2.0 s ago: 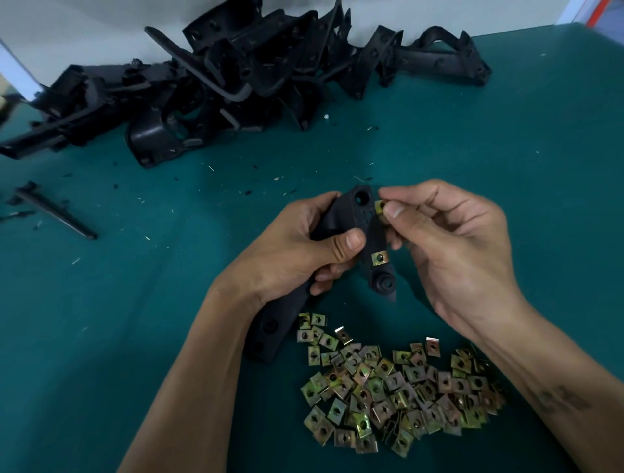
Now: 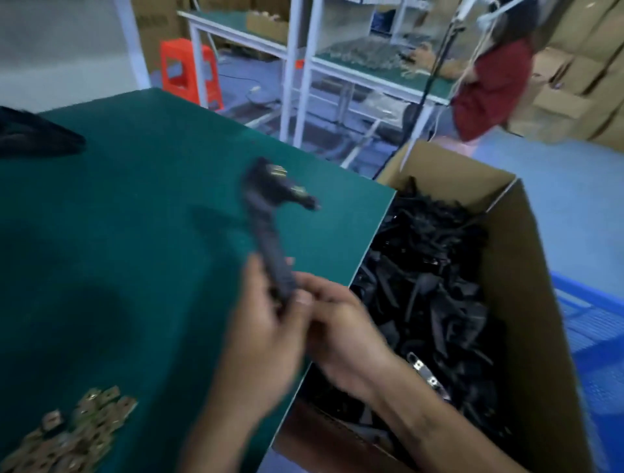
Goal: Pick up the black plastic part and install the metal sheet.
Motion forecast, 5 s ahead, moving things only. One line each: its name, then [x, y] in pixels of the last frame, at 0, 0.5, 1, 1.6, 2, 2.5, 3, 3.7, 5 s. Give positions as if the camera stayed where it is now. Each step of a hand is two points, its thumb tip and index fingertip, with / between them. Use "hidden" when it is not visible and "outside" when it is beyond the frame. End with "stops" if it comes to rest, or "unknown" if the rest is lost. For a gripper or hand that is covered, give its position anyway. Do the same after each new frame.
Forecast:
black plastic bracket: [41, 139] [41, 139] [41, 139] [30, 143] outside outside outside outside outside
right hand: [282, 301]/[264, 280] [379, 315]/[373, 324] [290, 232]/[278, 220] [35, 161]/[34, 141] outside outside outside outside outside

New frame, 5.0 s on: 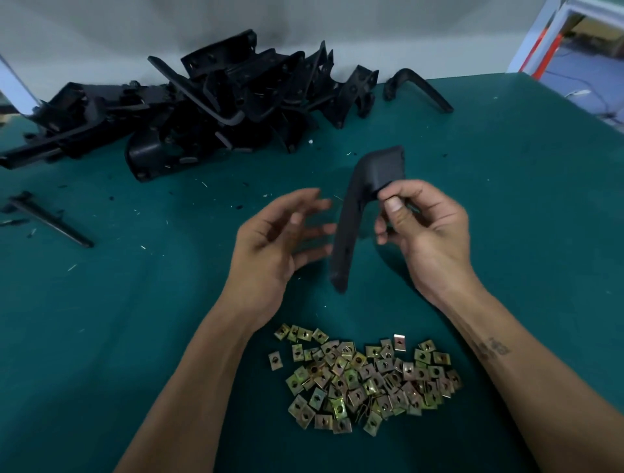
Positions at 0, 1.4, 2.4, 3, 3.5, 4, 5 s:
black plastic bracket: [359, 200] [301, 235] [299, 236] [298, 238] [283, 239] [255, 228] [283, 249]
brass metal clip: hidden [368, 221] [361, 215] [355, 223] [345, 226] [279, 180] [333, 249]
left hand: [309, 220]/[320, 199] [327, 228]/[317, 239] [329, 228]/[321, 237] [330, 227]/[319, 237] [322, 228]/[318, 232] [256, 185]/[275, 203] [312, 251]/[320, 237]
right hand: [382, 206]/[378, 200] [372, 223]/[364, 216] [364, 226]/[359, 214] [359, 224]/[365, 228] [355, 245]/[354, 234] [331, 283]/[317, 266] [356, 251]/[366, 235]

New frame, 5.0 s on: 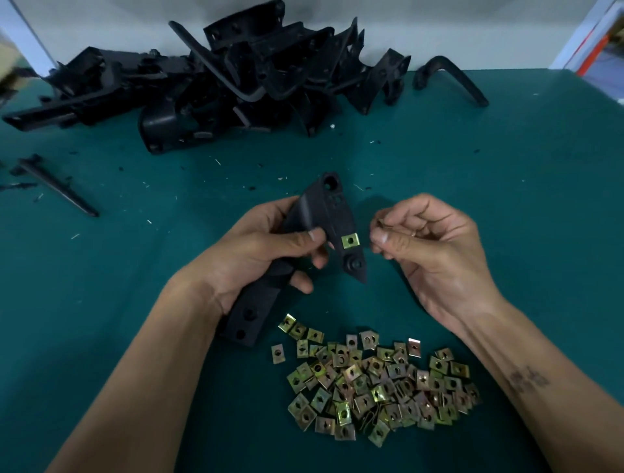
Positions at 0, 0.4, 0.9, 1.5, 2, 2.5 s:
black plastic bracket: [297, 232] [313, 236] [321, 233] stops
brass metal clip: [350, 240] [366, 240] [374, 248] stops
brass metal clip: [374, 226] [381, 207] [378, 199] [376, 202] stops
left hand: [327, 239]/[337, 226] [342, 210]/[353, 229] [350, 225]/[355, 230] stops
right hand: [376, 243]/[389, 227] [391, 214]/[394, 188] [377, 207]/[385, 210] stops

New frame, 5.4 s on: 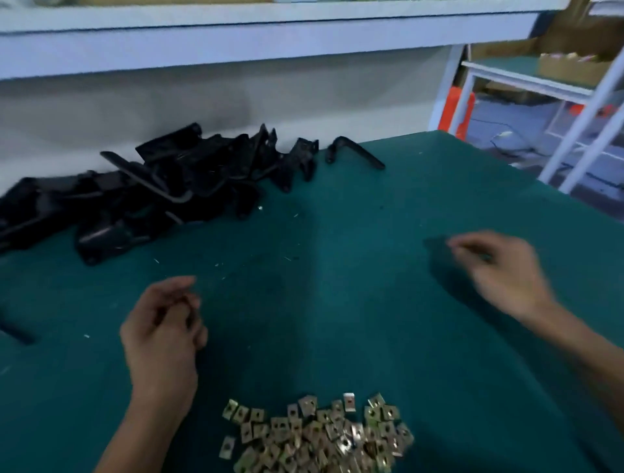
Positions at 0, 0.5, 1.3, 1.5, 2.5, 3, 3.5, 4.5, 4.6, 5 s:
black plastic bracket: [355, 147] [353, 145] [195, 327] [206, 335] [223, 340] [224, 341] [208, 345] [223, 333] stops
brass metal clip: hidden hidden hidden hidden [327, 391] [327, 391] [305, 326] [294, 294] [294, 289] [285, 294]
left hand: [188, 309]/[203, 292] [212, 312]/[232, 294] [204, 279]/[226, 274] [216, 287]/[222, 290] [250, 301]/[254, 298] [251, 305]/[263, 299] [260, 306]/[261, 305] [263, 310]/[257, 305] stops
right hand: [454, 245]/[443, 243] [367, 170]/[372, 166] [200, 388]/[185, 398] [221, 418]/[188, 348] [335, 405]/[317, 380] [332, 400]/[326, 386] [315, 330]/[305, 324] [307, 290]/[300, 291] [305, 290]/[301, 286] [291, 298]/[286, 287]

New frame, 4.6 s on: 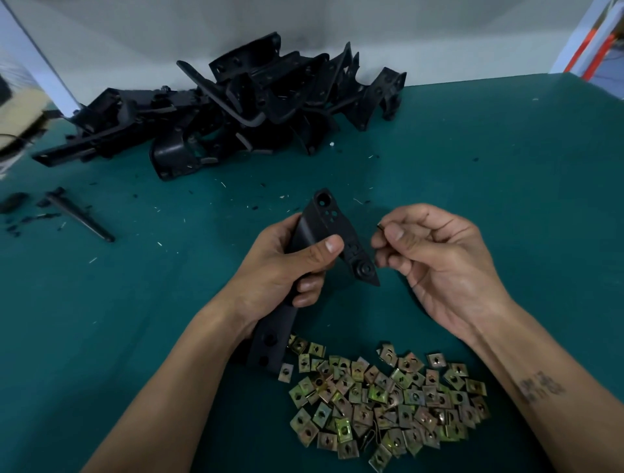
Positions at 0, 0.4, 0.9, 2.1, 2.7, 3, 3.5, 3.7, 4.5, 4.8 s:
brass metal clip: [380, 226] [370, 229] [368, 233] [356, 236] [348, 240] [352, 249] stops
brass metal clip: hidden hidden hidden hidden hidden [382, 354] [382, 308] [384, 297] [383, 276] [395, 289]
left hand: [340, 245]/[331, 239] [344, 245]/[332, 241] [342, 242]/[333, 239] [336, 238]/[329, 238] [328, 230]/[321, 239] [312, 211]/[312, 247] [315, 211]/[306, 245] [315, 210]/[305, 246] [314, 209]/[314, 244] [313, 207]/[301, 244]
right hand: [388, 231]/[384, 226] [371, 237]/[367, 224] [370, 236]/[366, 220] [387, 223]/[359, 239] [369, 230]/[354, 244] [384, 364]/[378, 345] [384, 309]/[382, 307] [384, 291]/[386, 297] [392, 287]/[377, 277] [390, 284]/[391, 281]

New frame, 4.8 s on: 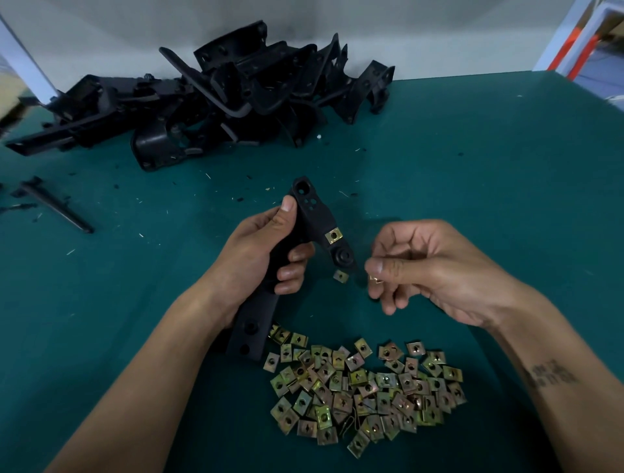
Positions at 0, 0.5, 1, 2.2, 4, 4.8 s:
black plastic bracket: [280, 254] [280, 254] [280, 251] [298, 245] outside hidden
brass metal clip: [333, 235] [334, 236] [334, 234] [349, 257] hidden hidden
brass metal clip: [375, 279] [371, 264] hidden [345, 213] hidden hidden
left hand: [295, 198]/[284, 235] [295, 200]/[286, 236] [297, 197]/[291, 231] [332, 240]/[329, 244] unknown
right hand: [370, 275]/[372, 271] [373, 280]/[376, 263] [328, 274]/[339, 271] [350, 217]/[357, 214] outside unknown

